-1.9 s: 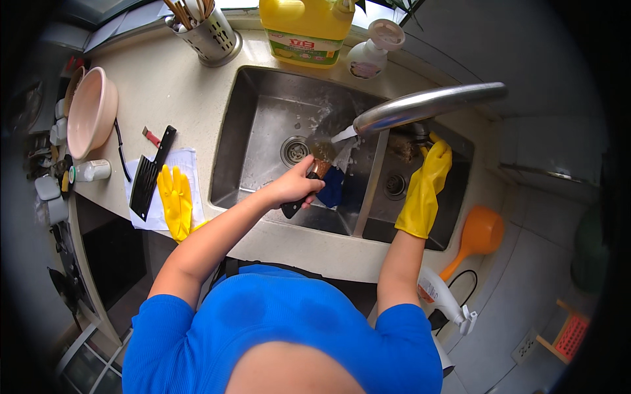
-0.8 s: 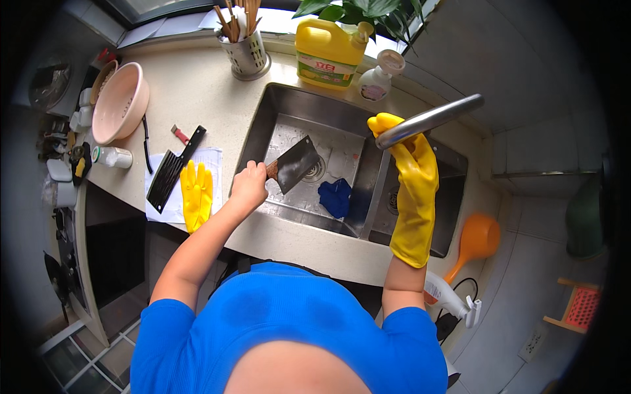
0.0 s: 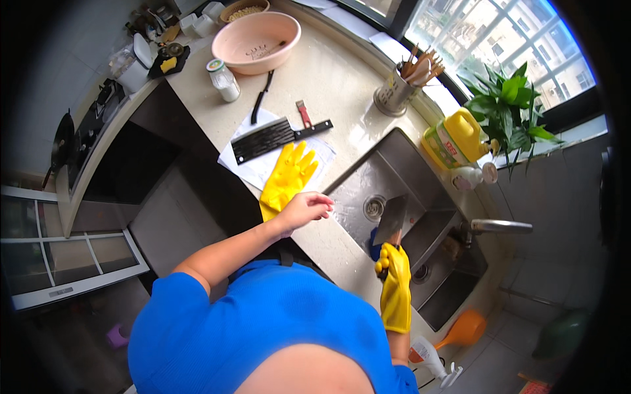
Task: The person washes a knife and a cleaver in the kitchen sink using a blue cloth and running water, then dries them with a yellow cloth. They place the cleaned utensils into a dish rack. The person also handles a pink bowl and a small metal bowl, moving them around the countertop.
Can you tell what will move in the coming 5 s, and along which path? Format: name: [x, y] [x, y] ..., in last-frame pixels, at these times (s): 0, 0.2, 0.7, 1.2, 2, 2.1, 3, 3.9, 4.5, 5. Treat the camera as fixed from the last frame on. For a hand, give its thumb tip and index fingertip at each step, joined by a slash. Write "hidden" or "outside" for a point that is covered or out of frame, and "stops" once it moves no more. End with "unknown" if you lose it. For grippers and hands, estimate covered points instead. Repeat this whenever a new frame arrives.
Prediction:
silver cleaver with copper bolster: [392, 222] [390, 217] [395, 222] [408, 228] [404, 213] [409, 208] [393, 208] [283, 107] [275, 113] [299, 117]
black patterned cleaver: [265, 140] [265, 140] [260, 138] [352, 126] [404, 201] [403, 197] [391, 196] [291, 126] [276, 129] [305, 132]
dark blue cloth: [376, 242] [376, 242] [376, 242] [376, 242] [376, 242] [376, 242] [376, 242] [376, 242] [387, 233] [385, 216]
left hand: [328, 206]/[332, 202] [310, 140]/[318, 151] [303, 124]/[314, 122] [316, 177]/[325, 179] [376, 238]/[377, 236] [374, 243]/[375, 239] [364, 235]/[366, 231] [248, 143]/[255, 134] [240, 152]/[241, 136] [359, 206]/[365, 192]
right hand: [388, 242]/[388, 241] [383, 242]/[384, 243] [380, 252]/[378, 254] [389, 259]/[386, 259] [369, 247]/[371, 241] [371, 248]/[371, 243] [345, 246]/[345, 240] [374, 254]/[370, 249] [380, 233]/[387, 236] [399, 235]/[397, 232]

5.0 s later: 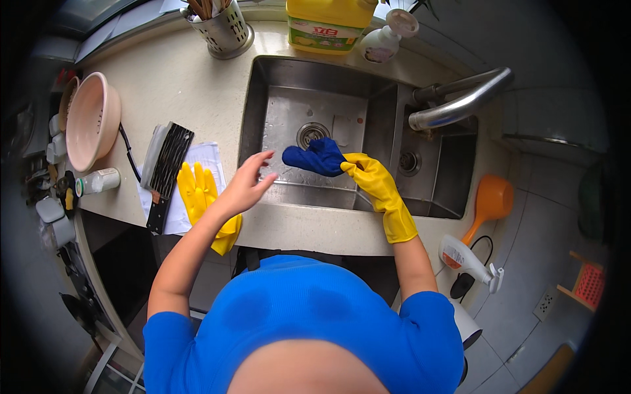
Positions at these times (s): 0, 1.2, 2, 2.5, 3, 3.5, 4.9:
dark blue cloth: [315, 158] [306, 182] [297, 192] [299, 191] [298, 191] [297, 191] [320, 169]
curved steel faucet: [463, 100] [463, 100] [463, 100] [455, 76] [451, 74] [448, 74] [461, 85]
left hand: [276, 176]/[273, 154] [289, 199]/[294, 186] [288, 219]/[294, 208] [290, 211]/[295, 207] [290, 210]/[296, 207] [289, 211]/[296, 208] [301, 182]/[301, 132]
right hand: [346, 166]/[342, 161] [348, 186]/[349, 171] [433, 143]/[447, 129] [448, 129]/[439, 126] [435, 134]/[431, 130] [424, 131]/[423, 125] [323, 172]/[326, 151]

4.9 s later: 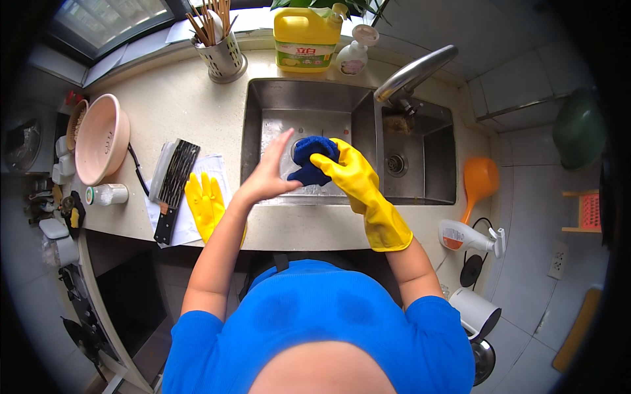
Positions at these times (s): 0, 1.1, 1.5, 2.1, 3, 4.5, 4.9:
dark blue cloth: [314, 158] [316, 146] [321, 153] [309, 151] [329, 125] [336, 170] [343, 182]
left hand: [298, 176]/[294, 133] [310, 181]/[325, 176] [287, 130]/[333, 129] [316, 141]/[308, 140] [309, 94]/[319, 113] [301, 152]/[306, 144] [317, 184]/[330, 166]
right hand: [316, 158]/[317, 144] [342, 150]/[315, 146] [329, 146]/[288, 148] [290, 159]/[291, 163] [351, 126]/[327, 128] [350, 152]/[344, 156] [353, 176]/[350, 169]

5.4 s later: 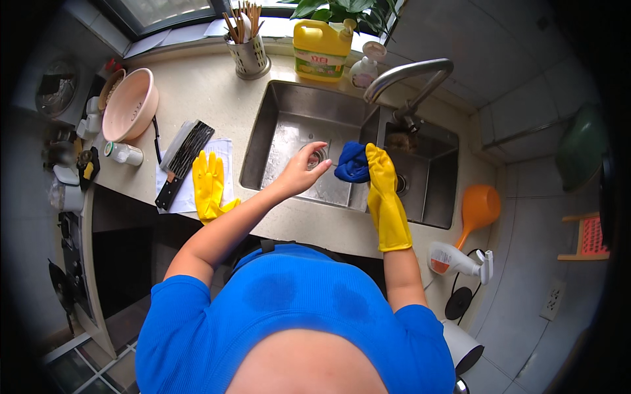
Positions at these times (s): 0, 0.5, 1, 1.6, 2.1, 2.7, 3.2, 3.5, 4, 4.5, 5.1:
black patterned cleaver: [189, 151] [189, 151] [190, 151] [192, 140] [193, 112] [185, 113] [232, 148] [211, 155] [221, 162] [183, 151] [173, 147]
dark blue cloth: [352, 163] [356, 209] [361, 232] [354, 227] [137, 181] [139, 174] [179, 168] [262, 165] [193, 161] [291, 173] [258, 203]
left hand: [328, 161]/[327, 147] [319, 204]/[314, 189] [180, 196]/[168, 183] [175, 177]/[168, 164] [160, 195]/[167, 176] [155, 200]/[164, 179] [184, 218]/[189, 197] [185, 221]/[200, 202] [189, 233]/[213, 192] [181, 215]/[185, 204] [178, 193]/[168, 187]
right hand: [367, 148]/[365, 148] [365, 186]/[363, 187] [376, 207]/[382, 197] [351, 230]/[365, 214] [160, 176]/[139, 154] [168, 176]/[148, 153] [210, 151]/[196, 149] [275, 149]/[280, 133] [207, 164]/[207, 137] [314, 152]/[297, 153] [280, 182]/[266, 177]

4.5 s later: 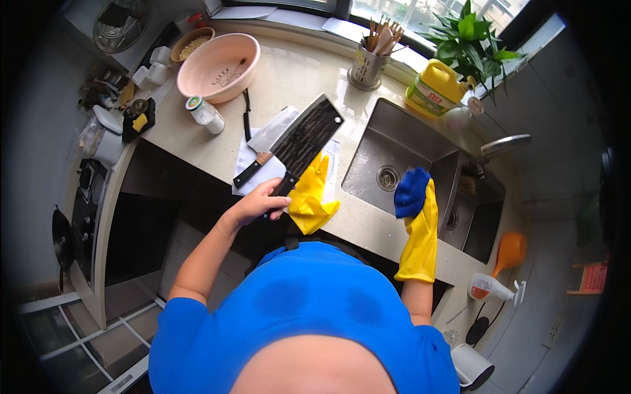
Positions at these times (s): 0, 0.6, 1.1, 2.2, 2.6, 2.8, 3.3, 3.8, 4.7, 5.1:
silver cleaver with copper bolster: [272, 133] [272, 133] [325, 105] [395, 110] [386, 121] [403, 146] [402, 163] [385, 133] [412, 153] [433, 139]
black patterned cleaver: [307, 137] [259, 127] [227, 79] [320, 103] [311, 89] [328, 98] [336, 111] [306, 102] [358, 130] [150, 160]
dark blue cloth: [411, 192] [375, 212] [385, 209] [376, 144] [398, 175] [381, 192] [386, 138] [384, 195] [400, 238] [400, 238]
left hand: [291, 204]/[293, 193] [254, 177]/[244, 167] [259, 146]/[252, 143] [329, 195]/[332, 158] [325, 181]/[326, 151] [332, 185]/[331, 165] [328, 198]/[329, 179] [322, 180]/[321, 164] [358, 221]/[361, 192] [214, 228]/[211, 211]
right hand: [428, 179]/[414, 176] [397, 197]/[380, 189] [410, 199]/[392, 186] [373, 153]/[374, 130] [413, 155]/[398, 149] [396, 155]/[377, 145] [426, 145]/[400, 133] [392, 170]/[374, 163] [367, 184]/[368, 167] [424, 176]/[415, 171]

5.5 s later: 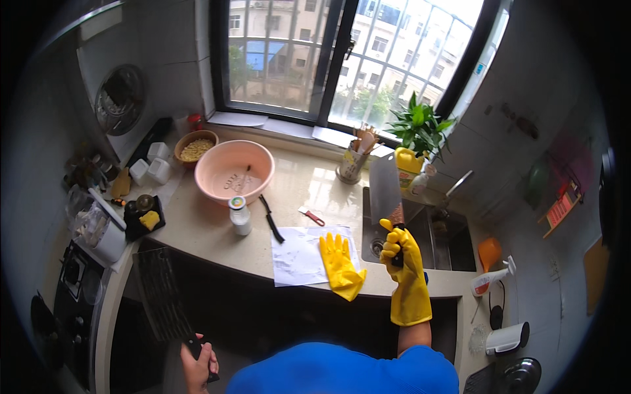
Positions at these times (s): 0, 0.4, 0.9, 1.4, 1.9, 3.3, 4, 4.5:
silver cleaver with copper bolster: [385, 191] [266, 133] [152, 94] [126, 100] [121, 110] [114, 95] [112, 86] [112, 86]
black patterned cleaver: [163, 295] [156, 250] [114, 194] [85, 169] [79, 165] [93, 154] [93, 132] [109, 95]
left hand: [206, 343]/[199, 336] [176, 304]/[178, 299] [122, 241]/[122, 243] [76, 212]/[79, 215] [68, 199]/[71, 204] [81, 176]/[84, 179] [103, 163]/[99, 160] [95, 170]/[95, 158]
right hand: [398, 231]/[387, 223] [316, 174]/[295, 175] [183, 118]/[180, 124] [146, 123]/[149, 127] [139, 127]/[145, 125] [129, 112]/[133, 105] [99, 152]/[101, 158] [122, 108]/[117, 111]

